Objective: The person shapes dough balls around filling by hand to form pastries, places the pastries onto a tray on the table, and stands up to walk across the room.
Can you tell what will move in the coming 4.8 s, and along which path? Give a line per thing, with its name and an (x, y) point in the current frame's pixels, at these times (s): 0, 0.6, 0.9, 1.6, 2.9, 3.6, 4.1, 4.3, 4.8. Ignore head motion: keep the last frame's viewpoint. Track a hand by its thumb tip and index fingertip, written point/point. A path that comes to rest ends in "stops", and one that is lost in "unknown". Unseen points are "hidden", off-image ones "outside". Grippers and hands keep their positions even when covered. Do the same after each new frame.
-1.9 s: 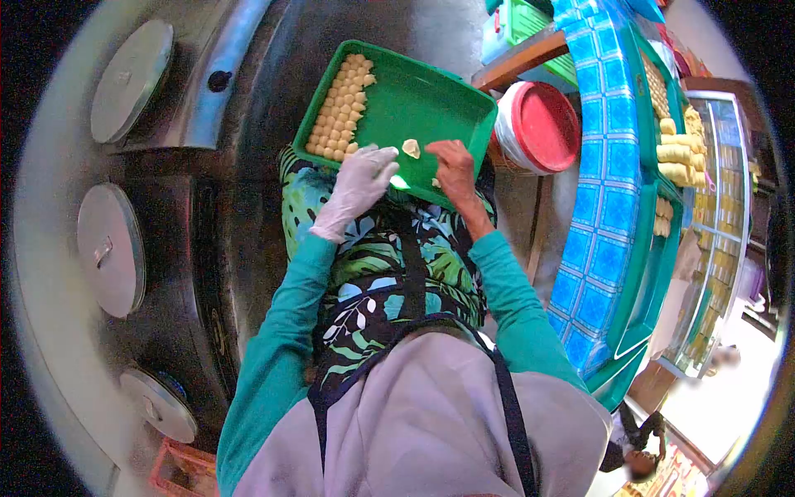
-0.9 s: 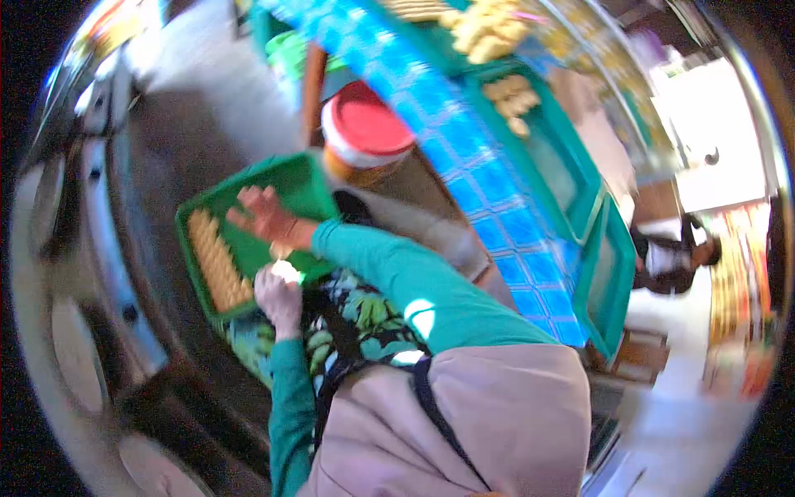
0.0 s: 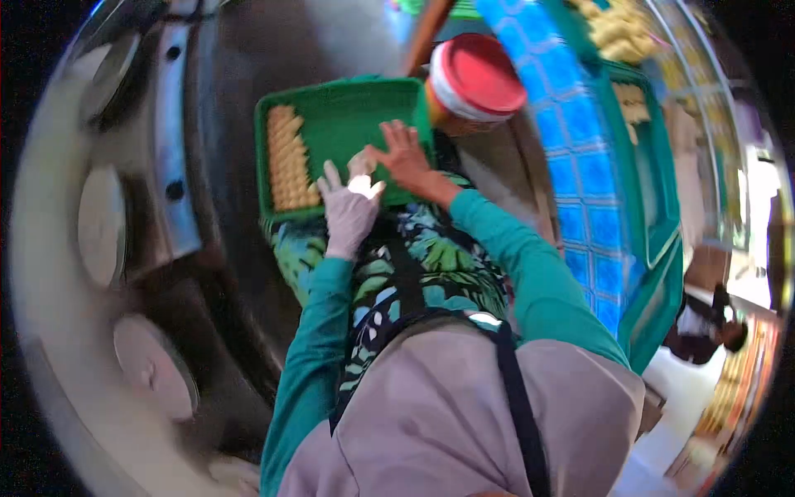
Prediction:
left hand: (380, 184)/(364, 162) (369, 192)/(358, 173) (344, 195)/(342, 179) (376, 189)/(358, 167) (376, 193)/(356, 182) (373, 193)/(363, 171) (378, 180)/(360, 154) (379, 173)/(362, 149) (343, 177)/(338, 177)
right hand: (381, 155)/(368, 143) (373, 163)/(358, 158) (364, 160)/(352, 153) (393, 170)/(371, 163) (619, 20)/outside (617, 36)/(599, 16) (616, 34)/(605, 20) (619, 30)/(609, 18) (443, 52)/(424, 47)

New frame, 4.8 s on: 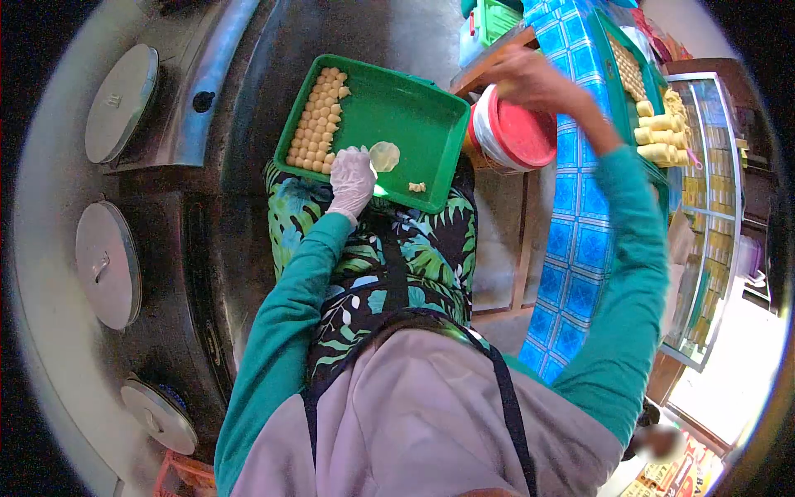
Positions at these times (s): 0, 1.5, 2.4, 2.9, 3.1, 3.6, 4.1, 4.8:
pale dough piece (pastry wrapper): (384, 157) (383, 156) (384, 154) (387, 152) (389, 152) (391, 153) (416, 170) (418, 181)
yellow filling disc: hidden (388, 153) (386, 154) (387, 147) (391, 149) (393, 152) (418, 165) (420, 178)
left hand: (365, 159)/(361, 157) (374, 162)/(367, 161) (372, 154)/(373, 157) (371, 149)/(382, 142) (380, 149)/(385, 141) (390, 148)/(388, 140) (411, 162)/(417, 154) (412, 172)/(418, 163)
right hand: (507, 91)/(494, 79) (390, 154)/(393, 144) (386, 152)/(388, 144) (395, 144)/(394, 143) (401, 143)/(397, 146) (403, 156)/(403, 152) (433, 172)/(433, 160) (428, 192)/(432, 179)

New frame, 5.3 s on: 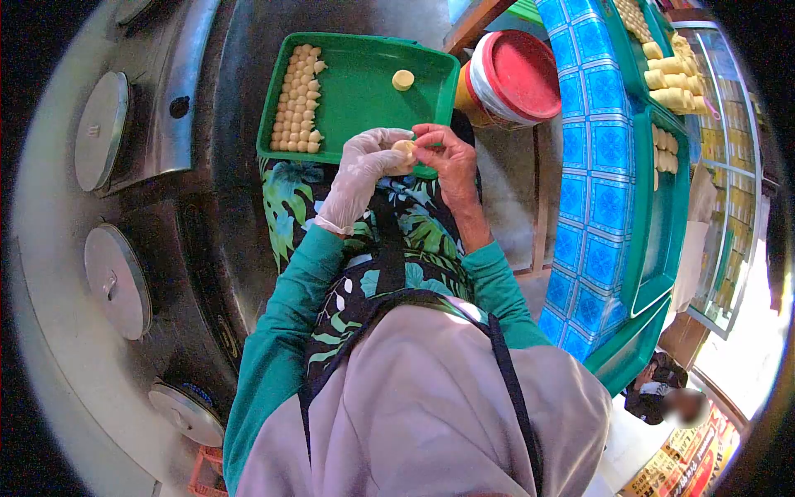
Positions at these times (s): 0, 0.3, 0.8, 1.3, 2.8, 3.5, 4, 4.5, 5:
pale dough piece (pastry wrapper): (404, 153) (407, 153) (404, 164) (409, 165) (419, 159) (416, 176) (414, 168) stops
left hand: (405, 152)/(408, 139) (411, 153)/(414, 139) (408, 149)/(413, 141) (415, 158)/(408, 133) (410, 164)/(421, 140) (414, 156)/(424, 152) (410, 151)/(417, 144) (406, 149)/(416, 143) (410, 154)/(419, 150)
right hand: (414, 152)/(419, 143) (422, 147)/(421, 135) (416, 155)/(415, 147) (422, 154)/(412, 151) (423, 168)/(433, 146) (425, 160)/(419, 157) (423, 161)/(418, 147) (427, 148)/(417, 143) (429, 145)/(413, 141)

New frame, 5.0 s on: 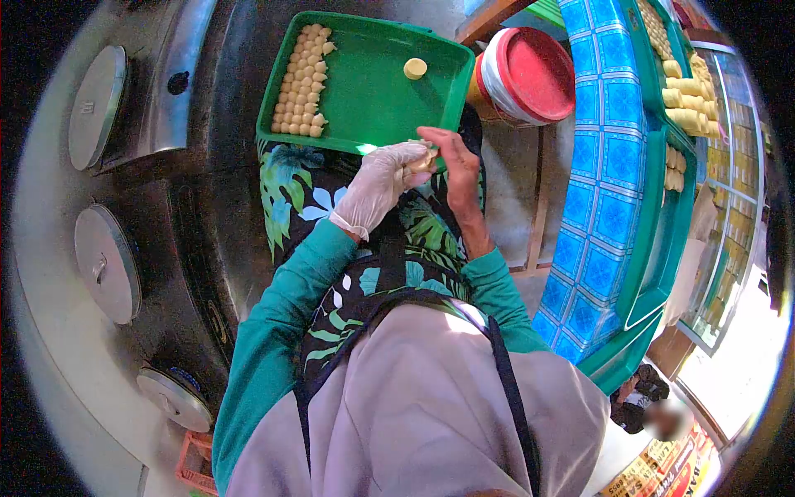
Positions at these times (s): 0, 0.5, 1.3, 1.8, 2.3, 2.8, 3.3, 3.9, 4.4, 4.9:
pale dough piece (pastry wrapper): (424, 162) (423, 166) (435, 161) (431, 155) (409, 149) (422, 139) (420, 145) (426, 146) stops
left hand: (419, 147)/(428, 143) (424, 151)/(430, 149) (437, 157)/(445, 147) (434, 156)/(438, 141) (383, 108)/(410, 107) (426, 136)/(426, 114) (417, 129)/(423, 118) (405, 121)/(430, 121) (425, 128)/(436, 121) (419, 125)/(435, 123)
right hand: (440, 140)/(423, 134) (436, 151)/(437, 146) (454, 158)/(447, 148) (443, 152)/(444, 144) (440, 159)/(413, 126) (469, 150)/(463, 107) (447, 163)/(449, 119) (417, 162)/(446, 108) (418, 166)/(454, 116) (422, 167)/(457, 120)

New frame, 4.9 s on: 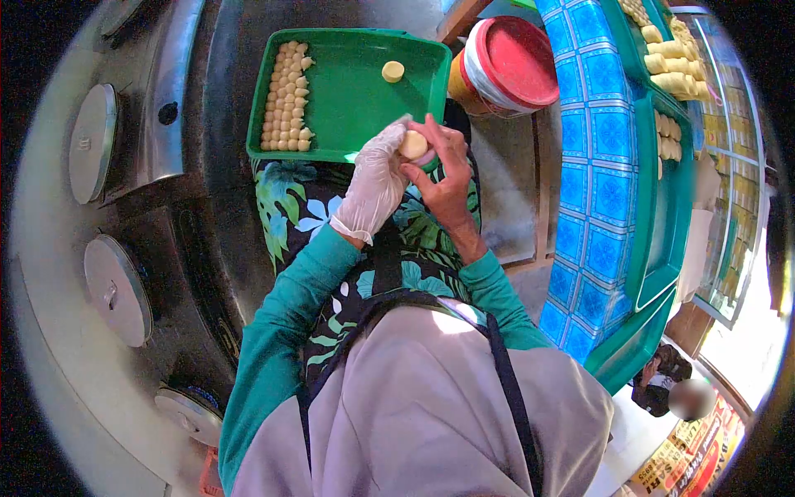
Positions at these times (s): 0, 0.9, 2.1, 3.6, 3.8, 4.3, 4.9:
pale dough piece (pastry wrapper): (412, 144) (472, 172) (665, 171) stops
pale dough piece (pastry wrapper): hidden hidden hidden hidden (304, 57) (348, 113) (339, 109)
left hand: (396, 126)/(413, 122) (459, 139)/(472, 147) (262, 142)/(297, 119) (262, 151)/(274, 165) (248, 165)/(264, 169) (337, 135)/(336, 105) (342, 138)/(343, 132)
right hand: (405, 167)/(432, 115) (483, 172)/(476, 157) (673, 177)/(670, 166) (324, 85)/(323, 79) (301, 63)/(307, 59) (371, 129)/(355, 118) (328, 71)/(305, 53)

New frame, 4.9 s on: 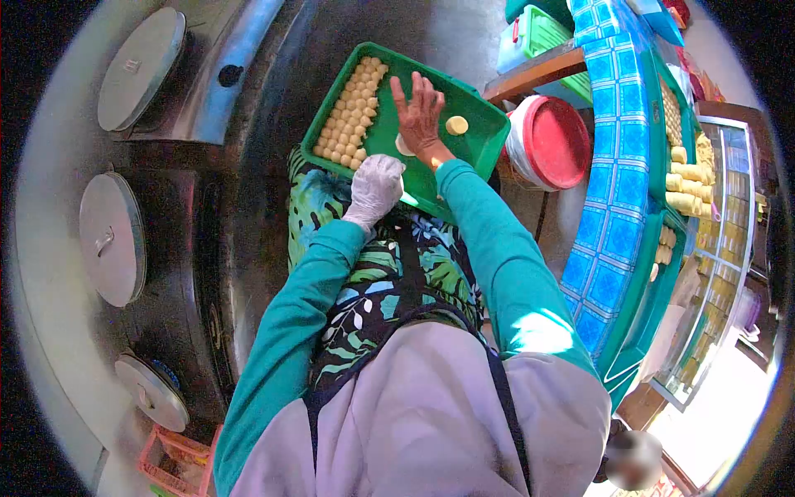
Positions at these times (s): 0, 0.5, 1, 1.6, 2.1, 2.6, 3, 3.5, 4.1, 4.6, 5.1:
yellow filling disc: (457, 124) (457, 124) (457, 124) (457, 124) (457, 124) (457, 124) (452, 125) (426, 139) (410, 142) stops
left hand: (397, 172)/(401, 167) (396, 174)/(400, 165) (412, 176)/(404, 147) (414, 168)/(409, 137) (417, 167)/(414, 135) (415, 180)/(409, 149) (413, 166)/(405, 137) (386, 153)/(382, 146) (404, 146)/(392, 146) (402, 141)/(395, 135) (399, 145)/(397, 142)
right hand: (404, 103)/(393, 79) (394, 114)/(380, 90) (429, 171)/(415, 155) (425, 160)/(416, 140) (424, 164)/(421, 141) (444, 157)/(436, 140) (447, 127)/(457, 105) (428, 145)/(429, 117) (413, 146)/(416, 138) stops

